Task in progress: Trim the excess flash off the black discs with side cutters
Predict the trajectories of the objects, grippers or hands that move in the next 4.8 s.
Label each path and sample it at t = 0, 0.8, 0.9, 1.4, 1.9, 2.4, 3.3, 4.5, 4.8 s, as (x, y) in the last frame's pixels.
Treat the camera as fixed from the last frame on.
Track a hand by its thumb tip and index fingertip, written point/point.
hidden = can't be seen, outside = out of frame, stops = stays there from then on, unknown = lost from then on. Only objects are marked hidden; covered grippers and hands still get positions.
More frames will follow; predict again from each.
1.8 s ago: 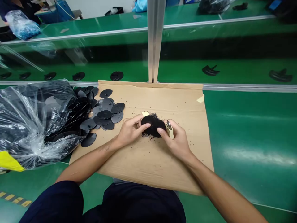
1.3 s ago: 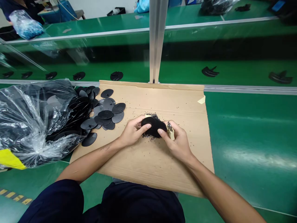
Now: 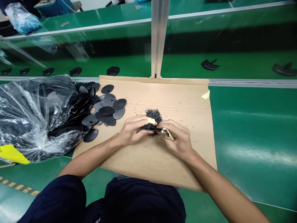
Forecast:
side cutters with yellow handles: (167, 134) (167, 136) (167, 137) (166, 135) (170, 134) (172, 134) (166, 126) (164, 126) (165, 128)
black oval disc with curved fitting: (151, 128) (149, 132) (150, 133) (150, 131) (153, 130) (149, 134) (149, 126) (150, 128) (150, 125)
left hand: (154, 130)/(158, 125) (158, 136)/(157, 130) (158, 135)/(157, 129) (156, 134)/(159, 127) (146, 130)/(158, 125) (155, 129)/(155, 129) (154, 129)/(155, 123) stops
right hand: (160, 129)/(156, 131) (159, 132)/(156, 135) (159, 133)/(156, 134) (159, 132)/(156, 135) (156, 131)/(158, 132) (157, 134)/(158, 133) (167, 124)/(161, 124) (169, 124)/(162, 122) (162, 126)/(159, 124)

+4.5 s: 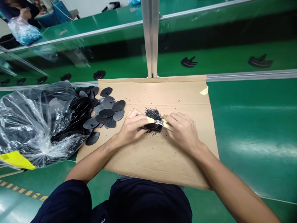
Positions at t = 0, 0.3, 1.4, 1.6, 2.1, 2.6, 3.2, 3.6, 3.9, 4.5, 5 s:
side cutters with yellow handles: (163, 124) (164, 126) (165, 125) (164, 126) (164, 128) (163, 125) (168, 126) (164, 133) (166, 127) (156, 133) (154, 138)
black oval disc with curved fitting: (149, 126) (149, 124) (152, 128) (152, 129) (153, 131) (152, 129) (152, 125) (148, 130) (135, 76) (126, 74) (126, 74)
left hand: (152, 126)/(155, 122) (152, 126)/(152, 120) (148, 127)/(155, 124) (148, 127)/(155, 125) (149, 129)/(155, 125) (153, 129)/(157, 126) (153, 126)/(159, 118) (149, 125)/(152, 126) (131, 73)/(134, 74) (137, 59)/(138, 62) (182, 66)/(183, 59)
right hand: (168, 122)/(162, 120) (161, 124)/(158, 122) (167, 120)/(162, 120) (167, 121)/(162, 121) (170, 120)/(164, 121) (170, 121)/(162, 119) (165, 122)/(161, 124) (165, 124)/(159, 125) (168, 122)/(161, 120) (161, 129)/(158, 128) (159, 135)/(156, 133)

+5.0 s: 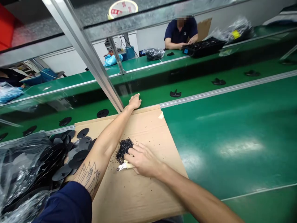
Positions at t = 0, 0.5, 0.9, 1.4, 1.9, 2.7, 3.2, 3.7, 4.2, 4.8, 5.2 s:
side cutters with yellow handles: (126, 165) (136, 146) (135, 139) (138, 137) (136, 139) (132, 145) (130, 147) (129, 149) (131, 153) stops
curved black plastic piece: (138, 99) (139, 99) (119, 157) (123, 155) (123, 158) (118, 155) (117, 158) (116, 158) (110, 154) stops
black oval disc: (91, 142) (91, 142) (91, 142) (90, 139) (119, 152) (117, 152) (117, 153) (118, 155) (113, 155) stops
left hand: (141, 100)/(140, 96) (141, 100)/(143, 99) (120, 147)/(124, 142) (94, 136)/(94, 132) (121, 149)/(122, 141) (118, 147)/(121, 144) (118, 148)/(120, 142) (122, 153)/(124, 146) (118, 155)/(119, 143) (118, 156)/(120, 149) (117, 156)/(121, 147)
right hand: (130, 161)/(127, 160) (136, 146)/(131, 141) (122, 145)/(128, 143) (125, 142)/(132, 141) (122, 145)/(132, 143) (118, 150)/(128, 147) (117, 151)/(124, 148) (117, 152)/(123, 151) (122, 151)/(119, 153) (123, 153)/(118, 154) (125, 153)/(120, 155)

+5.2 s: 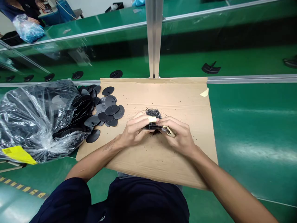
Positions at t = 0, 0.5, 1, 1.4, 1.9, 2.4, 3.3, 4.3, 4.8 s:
side cutters with yellow handles: (168, 131) (172, 131) (166, 124) (166, 126) (168, 122) (166, 124) (167, 125) (168, 122) (172, 121)
curved black plastic piece: (152, 127) (153, 127) (150, 126) (150, 127) (149, 125) (149, 121) (154, 126) (157, 127) (159, 112)
black oval disc: (151, 128) (152, 129) (149, 127) (149, 128) (148, 126) (148, 122) (154, 127) (157, 128) (159, 112)
left hand: (155, 128)/(161, 120) (157, 132)/(159, 120) (155, 129)/(158, 121) (155, 131)/(157, 124) (156, 129)/(158, 122) (153, 124)/(152, 117) (149, 125)/(157, 121) (153, 127)/(161, 123) (154, 115)/(157, 111)
right hand: (162, 127)/(157, 127) (161, 127)/(157, 127) (166, 122)/(160, 120) (167, 122)/(160, 121) (170, 121)/(164, 118) (162, 124)/(159, 121) (168, 122)/(162, 120) (172, 121)/(163, 118) unknown

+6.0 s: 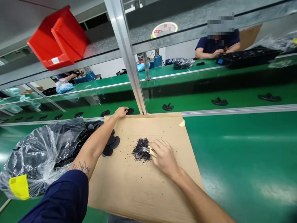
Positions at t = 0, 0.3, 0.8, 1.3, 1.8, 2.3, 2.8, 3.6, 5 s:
side cutters with yellow handles: (150, 151) (143, 157) (142, 163) (142, 165) (154, 145) (155, 141) (157, 142) (155, 145) (152, 151)
curved black plastic piece: (129, 111) (126, 111) (122, 112) stops
black oval disc: (129, 111) (126, 112) (122, 112) stops
curved black plastic piece: (168, 107) (168, 107) (168, 110) (165, 108) (142, 147) (143, 147) (144, 149) (144, 154) (138, 147)
black oval disc: (107, 124) (107, 124) (107, 124) (107, 124) (107, 124) (106, 124) (129, 131) (145, 152) (141, 150)
left hand: (130, 109)/(128, 108) (137, 107)/(135, 110) (170, 109)/(169, 106) (165, 105)/(167, 105) (141, 141)/(143, 140) (105, 126)/(106, 126) (124, 127)/(126, 129) (136, 145)/(140, 145) (141, 149)/(142, 144)
right hand: (153, 149)/(147, 147) (148, 155)/(144, 154) (146, 162)/(144, 158) (146, 162)/(144, 160) (147, 143)/(147, 135) (144, 142)/(150, 141) (145, 143)/(151, 143) (143, 145)/(148, 147) (143, 149)/(145, 149)

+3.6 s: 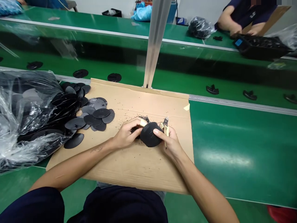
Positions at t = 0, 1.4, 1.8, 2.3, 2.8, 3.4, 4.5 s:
side cutters with yellow handles: (166, 129) (161, 135) (157, 138) (158, 139) (158, 138) (157, 138) (162, 136)
curved black plastic piece: (154, 138) (147, 129) (143, 131) stops
black oval disc: (151, 134) (146, 131) (143, 133) (144, 135) stops
left hand: (142, 126)/(146, 126) (148, 131)/(149, 125) (148, 134)/(149, 128) (147, 136)/(148, 130) (148, 135)/(149, 130) (148, 136)/(150, 130) (143, 129)/(147, 130)
right hand: (153, 127)/(155, 128) (150, 130)/(152, 131) (154, 132)/(149, 132) (152, 133)/(148, 133) (151, 133)/(148, 132) (150, 134)/(148, 133) (150, 134)/(152, 135)

